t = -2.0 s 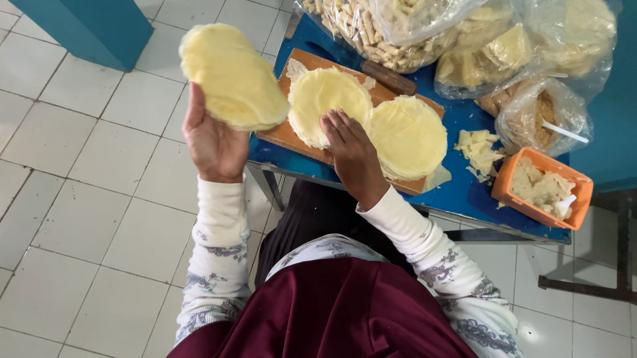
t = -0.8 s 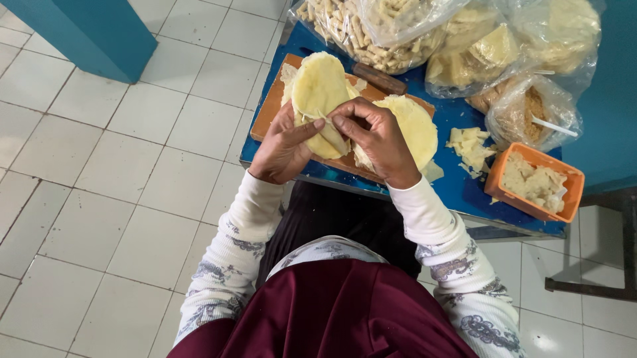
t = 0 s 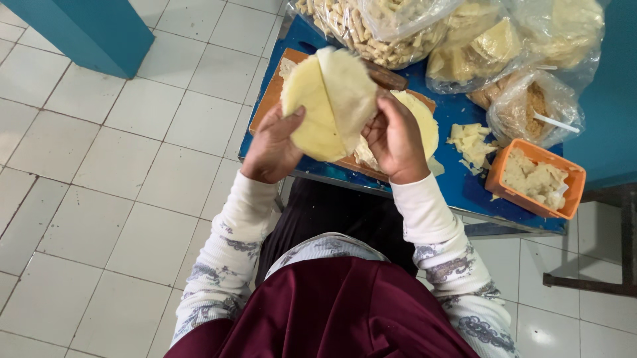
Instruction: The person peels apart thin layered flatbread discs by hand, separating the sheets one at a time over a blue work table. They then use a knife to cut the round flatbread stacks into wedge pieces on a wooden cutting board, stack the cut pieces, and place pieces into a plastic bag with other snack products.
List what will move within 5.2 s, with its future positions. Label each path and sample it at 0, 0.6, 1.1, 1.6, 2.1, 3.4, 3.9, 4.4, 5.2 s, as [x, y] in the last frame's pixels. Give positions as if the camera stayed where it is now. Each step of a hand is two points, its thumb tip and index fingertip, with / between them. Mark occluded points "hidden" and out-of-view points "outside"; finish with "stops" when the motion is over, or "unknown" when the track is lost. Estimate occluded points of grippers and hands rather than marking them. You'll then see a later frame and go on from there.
bunch of thin yellow flatbread sheets: [312, 109] [282, 113] [212, 95] [233, 84] [301, 92] [229, 107] [238, 86] [323, 86] [309, 101]
thin round flatbread sheet: [350, 94] [360, 99] [358, 48] [324, 103] [344, 86] [344, 86] hidden hidden hidden
thin round flatbread sheet: hidden hidden hidden hidden hidden [375, 30] [317, 98] [303, 94] [303, 94]
left hand: [302, 105]/[314, 84] [249, 99]/[267, 85] [170, 97]/[188, 74] [188, 83]/[212, 60] [274, 87]/[298, 70] [179, 102]/[208, 83] [193, 89]/[218, 64] [306, 96]/[322, 68] [288, 82]/[317, 71]
right hand: [383, 96]/[366, 85] [405, 96]/[388, 87] [355, 75]/[345, 70] [319, 144]/[308, 120] [301, 125]/[303, 112] [365, 52]/[359, 55] [319, 141]/[313, 122] [319, 99]/[325, 93] [362, 103]/[346, 93]

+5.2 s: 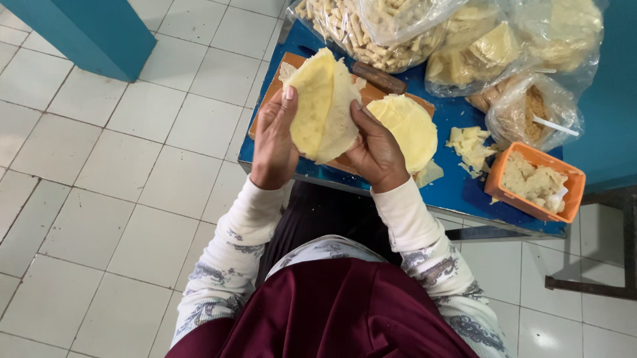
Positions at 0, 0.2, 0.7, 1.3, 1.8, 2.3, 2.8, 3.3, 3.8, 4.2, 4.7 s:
bunch of thin yellow flatbread sheets: [309, 104] [299, 105] [229, 118] [216, 81] [227, 82] [231, 87] [282, 85] [310, 87] [318, 92] [331, 103] [326, 108]
thin round flatbread sheet: [340, 111] [337, 113] [401, 92] [316, 99] [316, 107] [316, 108] [328, 125] [328, 125] [328, 125] [328, 125] hidden
left hand: [288, 86]/[317, 75] [273, 92]/[294, 78] [193, 97]/[213, 84] [205, 109]/[199, 71] [220, 111]/[214, 71] [220, 113]/[218, 78] [274, 112]/[279, 80] [313, 121]/[322, 96] [324, 116]/[321, 90] [316, 105]/[318, 103] [311, 106]/[318, 96]
right hand: [361, 106]/[346, 96] [367, 110]/[356, 99] [439, 82]/[429, 71] [316, 138]/[305, 120] [332, 78]/[325, 75] [316, 81]/[320, 79] [324, 84]/[318, 78] [319, 111]/[325, 100] [327, 111]/[331, 108] [361, 99]/[348, 97] [345, 93]/[341, 81]

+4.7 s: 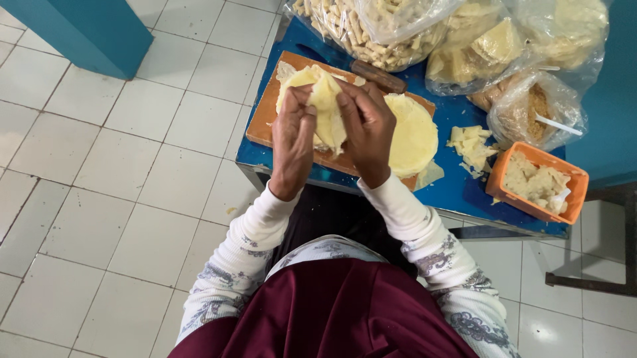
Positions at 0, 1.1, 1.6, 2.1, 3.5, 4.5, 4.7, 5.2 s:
bunch of thin yellow flatbread sheets: [324, 107] [312, 114] [271, 100] [198, 89] [313, 93] [331, 83] [341, 76] [322, 90]
thin round flatbread sheet: hidden [345, 106] [359, 111] [317, 101] [323, 127] stops
left hand: [309, 106]/[316, 95] [297, 98]/[297, 85] [222, 91]/[234, 77] [153, 99]/[160, 77] [329, 108]/[312, 108] [324, 61]/[297, 45] [345, 49]/[312, 36] [318, 65]/[314, 74]
right hand: [344, 92]/[340, 80] [352, 92]/[344, 75] [404, 101]/[379, 93] [318, 128]/[308, 106] [331, 108]/[329, 111] [342, 51]/[339, 43] [350, 40]/[342, 35] [377, 83]/[365, 77]

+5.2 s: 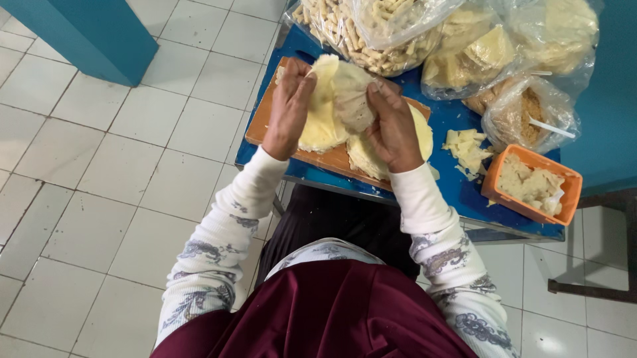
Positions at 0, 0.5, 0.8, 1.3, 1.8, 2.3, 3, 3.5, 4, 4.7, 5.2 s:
bunch of thin yellow flatbread sheets: [320, 94] [286, 102] [194, 108] [189, 107] [318, 114] [395, 135] [395, 131] [391, 138] stops
thin round flatbread sheet: [354, 96] [362, 112] [404, 54] [319, 108] [316, 108] stops
knife with wooden handle: [353, 72] [353, 72] [353, 72] [353, 72] [353, 72] [353, 72] [353, 72] [353, 72] [353, 78] [434, 142] [416, 161]
left hand: [316, 71]/[313, 79] [255, 60]/[259, 71] [169, 74]/[180, 81] [156, 83]/[171, 88] [301, 71]/[312, 81] [386, 99]/[383, 89] [363, 120]/[362, 86] [338, 130]/[338, 95] [347, 151]/[353, 111] [375, 209]/[392, 164] [330, 126]/[335, 97]
right hand: [374, 88]/[363, 82] [406, 106]/[390, 97] [415, 64]/[406, 53] [316, 143]/[305, 121] [350, 114]/[343, 74] [415, 122]/[429, 124] [375, 175]/[377, 159] [379, 163]/[380, 154] [380, 104]/[385, 87] [452, 160]/[421, 147] [422, 198]/[427, 180]

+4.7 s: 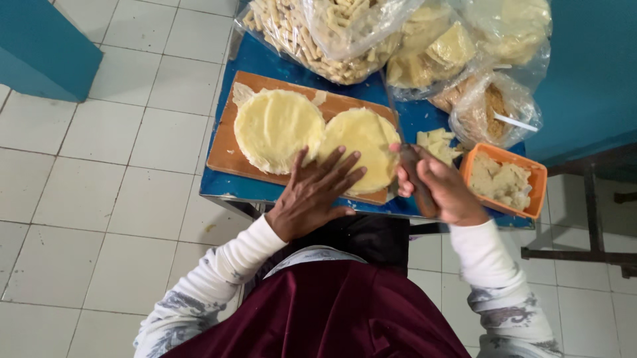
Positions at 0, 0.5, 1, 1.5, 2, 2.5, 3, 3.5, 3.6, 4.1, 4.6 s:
knife with wooden handle: [404, 149] [389, 168] [375, 172] [375, 169] [369, 162] [377, 168] [374, 167] [375, 168] [371, 166] [380, 175] [384, 181]
left hand: [354, 215]/[366, 168] [298, 136]/[300, 105] [322, 156]/[332, 114] [339, 163]/[354, 128] [342, 164]/[359, 129] [345, 162]/[360, 122] [347, 187]/[370, 145] [344, 182]/[370, 142] [345, 182]/[369, 143] [340, 185]/[367, 144] [338, 182]/[366, 142]
right hand: [424, 160]/[392, 148] [398, 199]/[401, 179] [383, 204]/[396, 189] [379, 194]/[394, 187] [369, 183]/[389, 179] [379, 188]/[399, 184] [376, 189]/[394, 183] [379, 191]/[394, 184] [373, 186]/[389, 179] [376, 197]/[393, 189] [385, 205]/[401, 196]

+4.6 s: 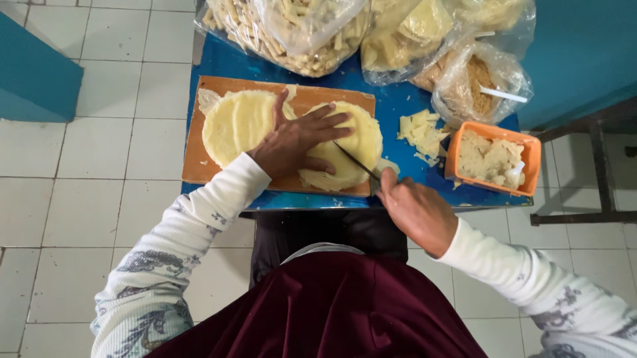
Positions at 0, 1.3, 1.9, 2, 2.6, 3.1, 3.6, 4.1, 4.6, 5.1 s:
knife with wooden handle: [371, 173] [367, 173] [363, 172] [362, 173] [358, 166] [375, 179] [368, 150] [351, 141] [372, 167] [416, 128]
left hand: [329, 176]/[352, 131] [327, 174]/[349, 130] [354, 191]/[346, 158] [354, 194]/[346, 158] [346, 188]/[343, 157] [345, 183]/[341, 152] [304, 129]/[298, 109] [315, 145]/[325, 105] [320, 145]/[332, 106] [320, 134]/[301, 102]
right hand: [379, 194]/[394, 183] [373, 190]/[390, 184] [374, 198]/[392, 189] [373, 193]/[389, 187] [374, 188]/[387, 181] [390, 207]/[407, 203] [376, 172]/[394, 163] [352, 154]/[367, 145] [384, 189]/[399, 181] [422, 157]/[443, 143]

